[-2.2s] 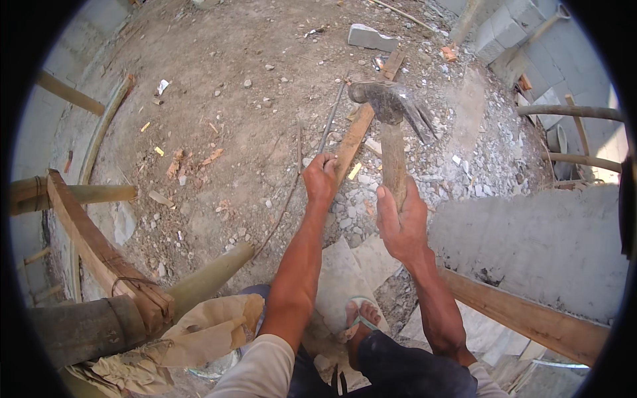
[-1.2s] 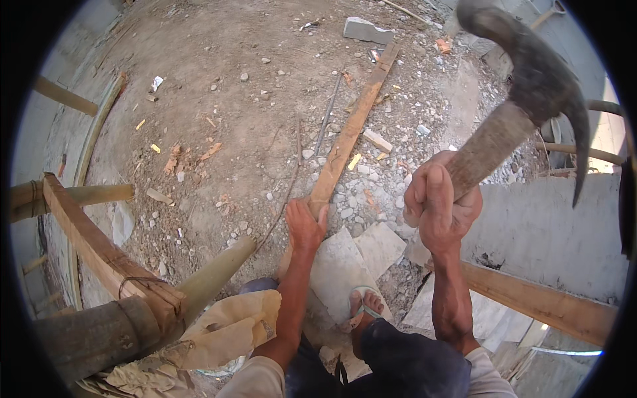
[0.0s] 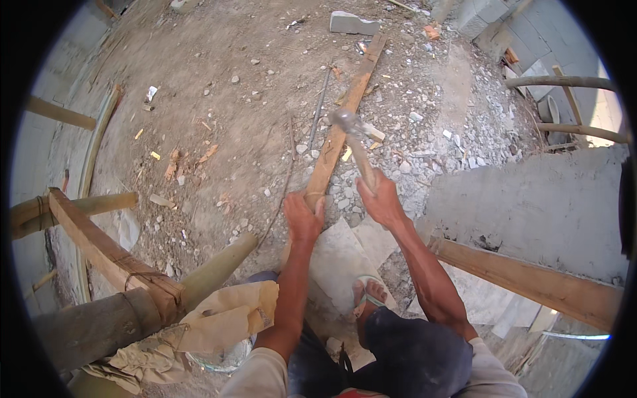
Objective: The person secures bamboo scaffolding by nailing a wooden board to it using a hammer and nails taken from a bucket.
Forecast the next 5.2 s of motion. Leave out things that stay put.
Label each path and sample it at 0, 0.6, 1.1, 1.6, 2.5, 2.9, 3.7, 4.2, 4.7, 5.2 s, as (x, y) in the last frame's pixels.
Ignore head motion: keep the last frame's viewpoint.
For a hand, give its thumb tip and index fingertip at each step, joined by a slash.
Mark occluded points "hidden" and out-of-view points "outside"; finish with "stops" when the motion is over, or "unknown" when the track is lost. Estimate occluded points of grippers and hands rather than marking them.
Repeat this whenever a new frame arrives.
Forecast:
claw hammer with wooden handle: (356, 149) (351, 163) (451, 187) (443, 131) (376, 172) (399, 148) (319, 123) (312, 137) (306, 153) (341, 137)
right hand: (359, 179)/(364, 182) (352, 181)/(358, 184) (397, 198)/(396, 203) (408, 148)/(395, 156) (378, 189)/(374, 179) (379, 149)/(385, 139) (351, 87)/(346, 99) (335, 106)/(337, 123) (282, 152)/(293, 156) (315, 130)/(325, 142)

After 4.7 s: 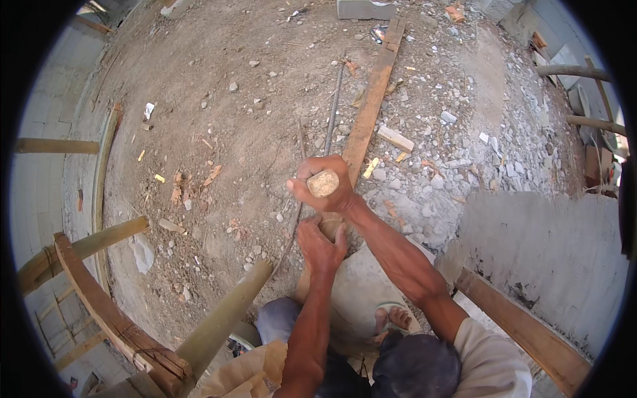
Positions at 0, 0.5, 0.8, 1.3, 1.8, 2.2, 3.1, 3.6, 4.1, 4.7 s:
claw hammer with wooden handle: (322, 183) (366, 164) (367, 125) (358, 150) (349, 141) (354, 129) (355, 130) (353, 125) (362, 136) (356, 158)
left hand: (342, 227)/(320, 217) (342, 229)/(320, 218) (345, 227)/(324, 217) (345, 227)/(323, 217) (342, 226)/(320, 217) (344, 227)/(322, 217) (346, 227)/(324, 217) (345, 226)/(322, 216) (316, 132)/(311, 132) (306, 153)/(307, 149)
right hand: (293, 184)/(307, 188) (332, 157)/(345, 171) (406, 94)/(409, 104) (411, 130)/(409, 152) (390, 91)/(393, 109) (355, 59)/(363, 71) (368, 55)/(372, 70) (373, 76)/(374, 79) (408, 104)/(410, 110) (390, 138)/(387, 146)

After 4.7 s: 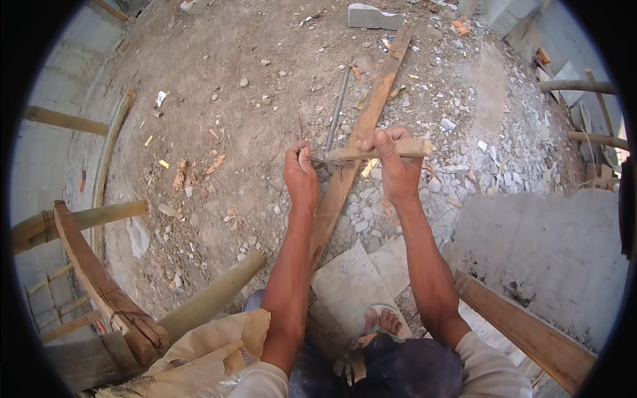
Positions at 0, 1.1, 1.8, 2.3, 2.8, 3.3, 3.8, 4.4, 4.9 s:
claw hammer with wooden handle: (350, 154) (357, 129) (347, 125) (364, 144) (373, 180) (353, 202) (341, 203) (399, 155) (396, 170)
bent metal nail: hidden hidden hidden hidden hidden hidden (309, 176) (286, 276) (224, 325)
left hand: (304, 148)/(305, 146) (324, 113)/(321, 125) (314, 149)/(310, 162) (329, 142)/(325, 149) (331, 152)/(327, 168) (322, 174)/(316, 179) (308, 171)/(299, 175) (293, 273)/(289, 265) (228, 329)/(229, 324)
right hand: (382, 132)/(380, 140) (394, 89)/(396, 95) (424, 87)/(414, 86) (400, 154)/(429, 145) (411, 207)/(430, 198) (373, 239)/(397, 230) (358, 241)/(374, 233) (389, 209)/(398, 201) (400, 213)/(411, 207)

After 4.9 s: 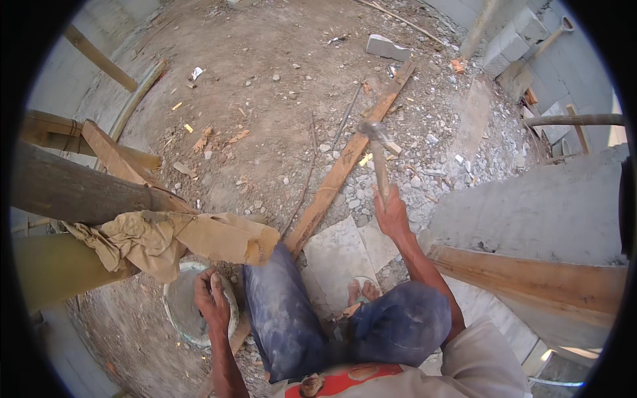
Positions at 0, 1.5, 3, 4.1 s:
claw hammer with wooden handle: (379, 161) (384, 225) stops
left hand: (217, 277)/(217, 275) (206, 295)/(207, 287) (198, 324)/(206, 315) (217, 291)/(211, 285)
right hand: (380, 194)/(389, 192) (372, 250)/(377, 255) stops

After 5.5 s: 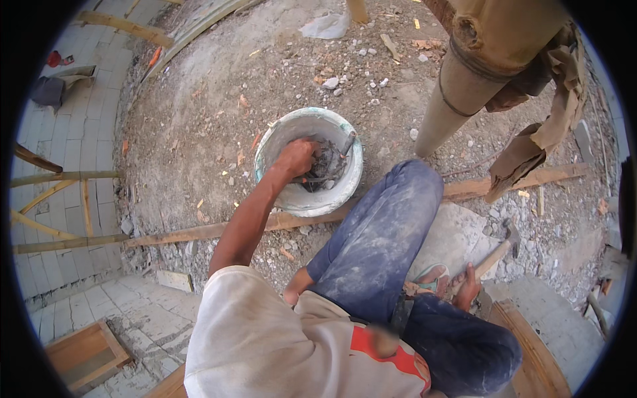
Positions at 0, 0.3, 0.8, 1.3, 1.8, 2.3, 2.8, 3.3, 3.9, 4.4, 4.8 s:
claw hammer with wooden handle: (495, 257) (493, 258) (495, 258) (493, 257) (493, 257) (491, 257) (492, 255) (493, 259) (507, 258) (500, 262) (518, 243)
straight metal nail: hidden hidden hidden hidden hidden hidden hidden (304, 133) (497, 185) (521, 169) (523, 170)
left hand: (311, 161)/(316, 153) (314, 164)/(319, 157) (309, 151)/(310, 144) (279, 138)/(278, 130) (302, 156)/(303, 150) (308, 147)/(304, 148) (312, 143)/(304, 146) (288, 130)/(295, 128) (501, 187)/(500, 183) (522, 171)/(521, 170) (524, 172)/(524, 170)
right hand: (470, 264)/(467, 271) (470, 264)/(467, 271) (469, 265)/(466, 270) (469, 264)/(465, 270) (469, 263)/(465, 268) (468, 264)/(465, 269) (468, 264)/(465, 269) (470, 266)/(465, 269) (484, 266)/(481, 269) (480, 270)/(477, 273) (501, 258)/(494, 260)

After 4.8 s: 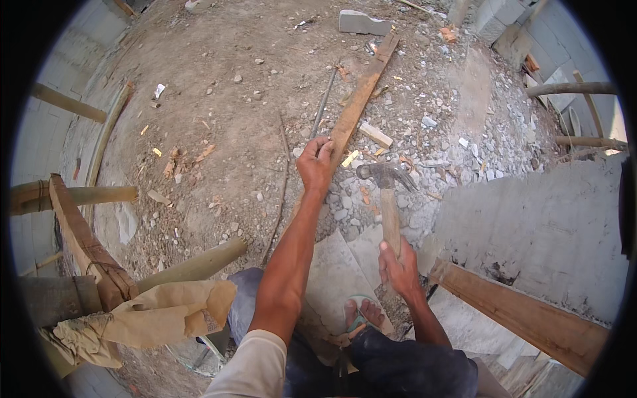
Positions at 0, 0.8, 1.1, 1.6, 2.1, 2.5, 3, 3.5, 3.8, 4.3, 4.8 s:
claw hammer with wooden handle: (389, 207) (385, 167) (397, 143) (394, 117) (379, 158) (363, 159) (361, 159) (365, 156) (513, 139) (554, 133) (560, 123)
left hand: (329, 143)/(329, 141) (332, 140)/(330, 137) (331, 140)/(329, 138) (332, 142)/(330, 138) (332, 175)/(317, 163) (331, 197)/(311, 189) (331, 198)/(310, 187) (331, 198)/(311, 188) (329, 195)/(309, 186) stops
right hand: (385, 244)/(384, 249) (382, 209)/(384, 214) (382, 194)/(385, 195) (378, 177)/(386, 178) (379, 199)/(388, 201) (370, 194)/(380, 195) (375, 191)/(382, 191) (371, 193)/(378, 196) (402, 160)/(395, 166) (427, 141)/(415, 145) (439, 129)/(430, 143)

